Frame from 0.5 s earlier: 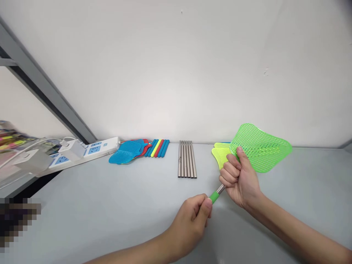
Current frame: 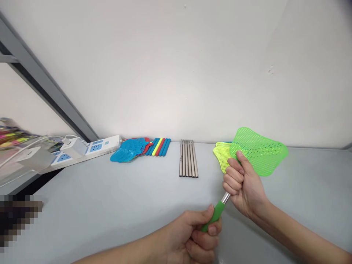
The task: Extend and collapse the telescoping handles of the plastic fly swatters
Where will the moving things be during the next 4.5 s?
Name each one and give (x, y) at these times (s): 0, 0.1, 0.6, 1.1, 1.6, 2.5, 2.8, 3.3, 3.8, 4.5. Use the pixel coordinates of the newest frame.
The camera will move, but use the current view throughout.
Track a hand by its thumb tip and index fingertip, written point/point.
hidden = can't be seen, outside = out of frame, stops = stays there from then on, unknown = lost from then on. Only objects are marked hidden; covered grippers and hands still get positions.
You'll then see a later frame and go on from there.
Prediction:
green telescoping fly swatter: (238, 163) (237, 164) (256, 169) (262, 169) (263, 170) (258, 174) (248, 174) (238, 179) (231, 180) (228, 180)
left hand: (212, 207)/(210, 232) (212, 207)/(212, 231) (224, 215)/(230, 251) (225, 211)/(213, 232) (219, 208)/(209, 220) (218, 203)/(211, 219) (218, 198)/(221, 223) (210, 196)/(213, 236) (214, 201)/(209, 237) (210, 199)/(217, 238)
right hand: (238, 152)/(242, 175) (238, 152)/(242, 174) (246, 155)/(259, 188) (242, 157)/(252, 187) (252, 154)/(252, 185) (234, 159)/(244, 187) (226, 161)/(237, 186) (225, 162)/(237, 184) (220, 164)/(229, 186) (214, 168)/(217, 187)

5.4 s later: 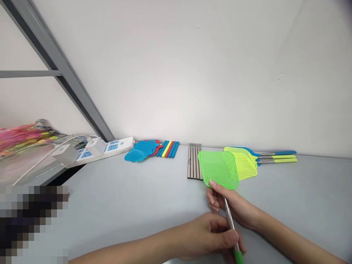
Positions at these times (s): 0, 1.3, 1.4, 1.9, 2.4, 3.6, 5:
green telescoping fly swatter: (223, 191) (222, 192) (219, 190) (216, 189) (213, 192) (196, 185) (188, 169)
left hand: (237, 234)/(246, 255) (240, 238)/(251, 253) (238, 234)/(248, 248) (235, 227)/(244, 243) (239, 238)/(247, 251) (224, 202)/(229, 202) (188, 166)/(193, 175)
right hand: (212, 180)/(215, 205) (213, 183)/(218, 204) (213, 185)/(222, 204) (210, 190)/(222, 208) (209, 191)/(227, 208) (213, 179)/(213, 189) (227, 175)/(221, 172)

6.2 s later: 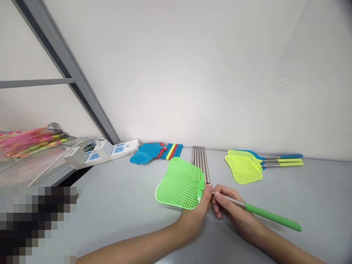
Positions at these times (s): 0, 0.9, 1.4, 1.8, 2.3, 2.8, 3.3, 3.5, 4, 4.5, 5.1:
right hand: (215, 193)/(217, 206) (214, 188)/(222, 207) (214, 186)/(223, 202) (215, 187)/(224, 202) (216, 185)/(226, 201) (217, 189)/(227, 209) (217, 189)/(226, 213) (218, 189)/(225, 213) (216, 187)/(224, 209) (215, 187)/(224, 206) (218, 185)/(229, 201)

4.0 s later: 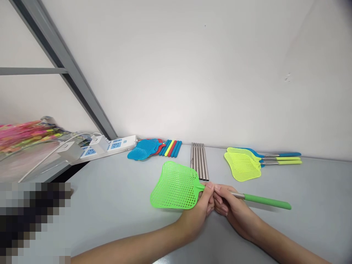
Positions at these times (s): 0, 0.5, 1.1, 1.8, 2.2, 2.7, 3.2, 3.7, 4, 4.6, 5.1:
green telescoping fly swatter: (203, 188) (202, 186) (201, 184) (200, 183) (196, 187) (194, 188) (196, 185) (194, 182) (194, 180) (192, 183) (184, 193)
left hand: (210, 182)/(209, 205) (208, 181)/(206, 208) (207, 178)/(204, 199) (206, 178)/(205, 199) (217, 184)/(216, 207) (210, 182)/(206, 206) (211, 183)/(203, 198) (209, 178)/(198, 194) (207, 175)/(196, 191) (207, 176)/(196, 195) (213, 184)/(218, 220)
right hand: (216, 184)/(223, 207) (215, 185)/(223, 204) (218, 183)/(228, 199) (221, 184)/(232, 203) (216, 187)/(227, 209) (213, 190)/(215, 209) (214, 186)/(228, 203) (218, 185)/(234, 198) (220, 182)/(235, 195) (221, 182)/(235, 197) (216, 186)/(227, 208)

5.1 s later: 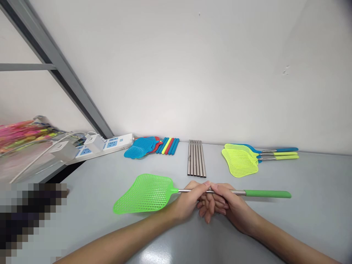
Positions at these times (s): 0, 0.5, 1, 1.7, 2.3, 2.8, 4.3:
green telescoping fly swatter: (180, 191) (181, 189) (181, 187) (183, 185) (183, 173) (182, 169) (177, 163)
left hand: (210, 181)/(215, 216) (209, 184)/(218, 212) (209, 183)/(215, 208) (210, 179)/(202, 196) (206, 169)/(194, 184) (202, 164)/(191, 180) (196, 160)/(183, 172)
right hand: (213, 183)/(224, 205) (211, 184)/(216, 210) (211, 185)/(215, 208) (213, 182)/(212, 199) (215, 175)/(228, 188) (215, 172)/(229, 183) (218, 168)/(231, 181)

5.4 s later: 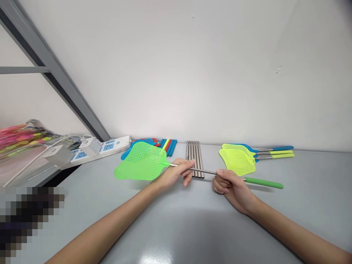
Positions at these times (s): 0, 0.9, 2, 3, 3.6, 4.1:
green telescoping fly swatter: (173, 165) (164, 183) (165, 181) (165, 179) (165, 178) (167, 174)
left hand: (194, 161)/(182, 176) (208, 179)/(211, 209) (206, 176)/(204, 198) (206, 175)/(204, 195) (206, 174)/(197, 189) (204, 174)/(193, 186)
right hand: (218, 170)/(232, 184) (207, 184)/(207, 208) (208, 178)/(211, 196) (210, 172)/(214, 193) (210, 176)/(222, 191) (213, 175)/(227, 189)

